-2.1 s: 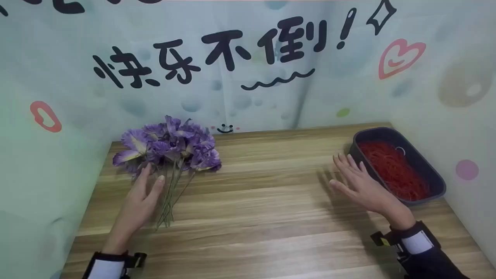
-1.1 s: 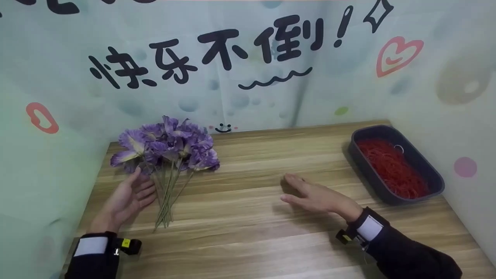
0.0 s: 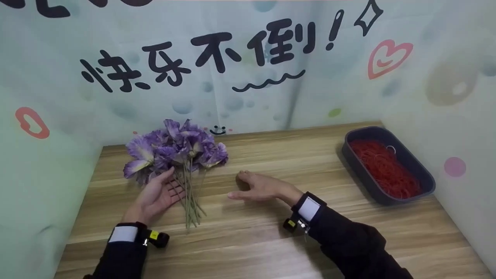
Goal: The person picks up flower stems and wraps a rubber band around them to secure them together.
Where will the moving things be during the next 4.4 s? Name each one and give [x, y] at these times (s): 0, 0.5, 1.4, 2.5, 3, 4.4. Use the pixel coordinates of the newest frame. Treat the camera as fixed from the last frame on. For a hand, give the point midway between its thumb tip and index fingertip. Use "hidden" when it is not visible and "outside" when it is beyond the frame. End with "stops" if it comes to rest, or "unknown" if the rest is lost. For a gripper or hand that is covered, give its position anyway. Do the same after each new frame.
bunch of purple flowers: [180, 159] [202, 157] [189, 160] [185, 170] [191, 174] [193, 178]
left hand: [174, 166] [205, 162] [214, 155] [205, 168] [208, 174] [210, 176]
right hand: [234, 177] [222, 185] [235, 181] [235, 202] [236, 207] [246, 219]

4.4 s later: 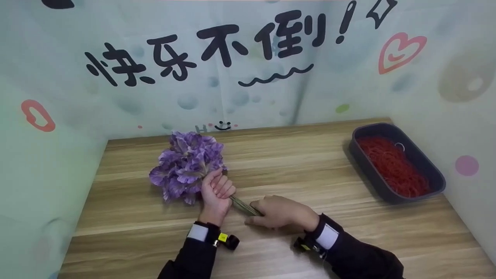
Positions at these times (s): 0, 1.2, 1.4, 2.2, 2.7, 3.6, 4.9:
bunch of purple flowers: [198, 174] [197, 173] [197, 173] [197, 173] [197, 173] [194, 171] [200, 161]
red rubber band: hidden hidden hidden hidden hidden [377, 155] [273, 204]
right hand: [252, 216] [380, 149] [376, 152] [374, 159] [376, 157] [377, 145] [276, 194]

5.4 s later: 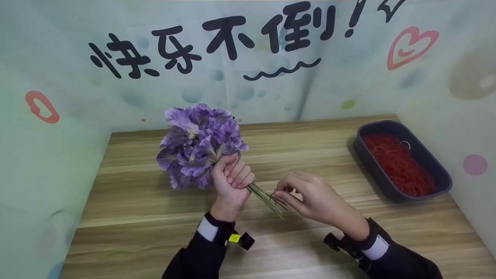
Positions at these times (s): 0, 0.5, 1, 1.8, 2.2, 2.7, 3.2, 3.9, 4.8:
bunch of purple flowers: [211, 155] [213, 155] [216, 154] [212, 155] [210, 155] [208, 155] [192, 159] [181, 161] [205, 154]
red rubber band: [276, 197] [271, 190] [269, 192] [265, 196] [267, 192] [264, 196] [254, 203] [251, 204] [272, 189]
right hand: [275, 189] [275, 184] [272, 185] [265, 190] [270, 182] [267, 189] [253, 212] [254, 218] [280, 178]

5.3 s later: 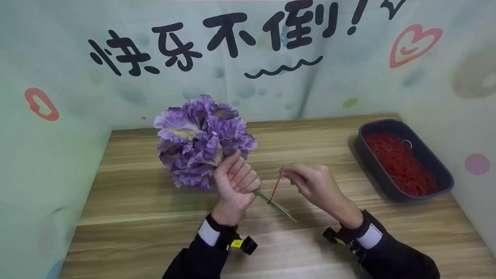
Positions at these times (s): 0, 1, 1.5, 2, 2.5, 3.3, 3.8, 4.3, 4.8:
bunch of purple flowers: [213, 153] [206, 155] [191, 158] [186, 158] [186, 157] [187, 156] [187, 155] [191, 153] [193, 152]
red rubber band: [275, 188] [268, 203] [256, 206] [256, 205] [259, 204] [263, 200] [267, 196] [273, 196] [272, 194]
left hand: [233, 160] [228, 163] [215, 159] [213, 158] [214, 159] [216, 160] [217, 160] [221, 161] [223, 161]
right hand: [281, 169] [258, 203] [250, 219] [253, 220] [259, 218] [270, 208] [278, 200] [282, 193] [282, 186]

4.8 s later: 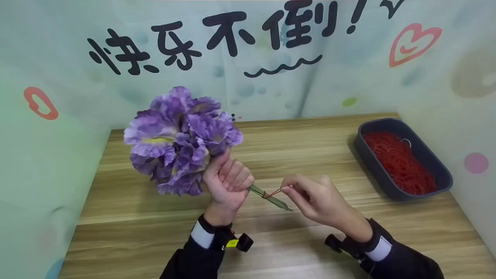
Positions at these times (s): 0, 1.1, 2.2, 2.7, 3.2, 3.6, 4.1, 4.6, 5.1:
bunch of purple flowers: [192, 150] [183, 149] [175, 150] [179, 149] [182, 149] [201, 152] stops
red rubber band: [272, 193] [266, 194] [262, 196] [264, 198] [264, 199] [273, 205] [274, 206] [273, 204] [272, 202]
left hand: [223, 160] [209, 155] [202, 154] unknown
right hand: [282, 184] [282, 190] [281, 198] [275, 195] [274, 193] [272, 191] [273, 190] [281, 173] [269, 181]

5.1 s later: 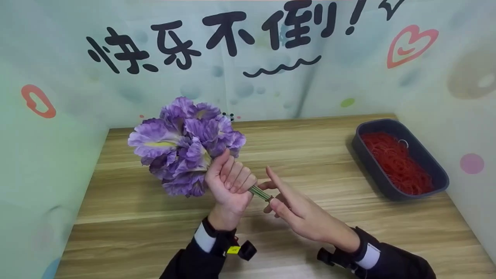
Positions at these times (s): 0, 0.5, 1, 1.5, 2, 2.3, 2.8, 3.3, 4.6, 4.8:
bunch of purple flowers: [199, 153] [199, 154] [203, 152] [214, 148] [219, 146] [220, 145] [231, 136] [255, 118] [264, 139] [264, 144]
right hand: [268, 181] [261, 198] [267, 206] [265, 212] [267, 212] [267, 211] [273, 204] [277, 194] [271, 200] [272, 204]

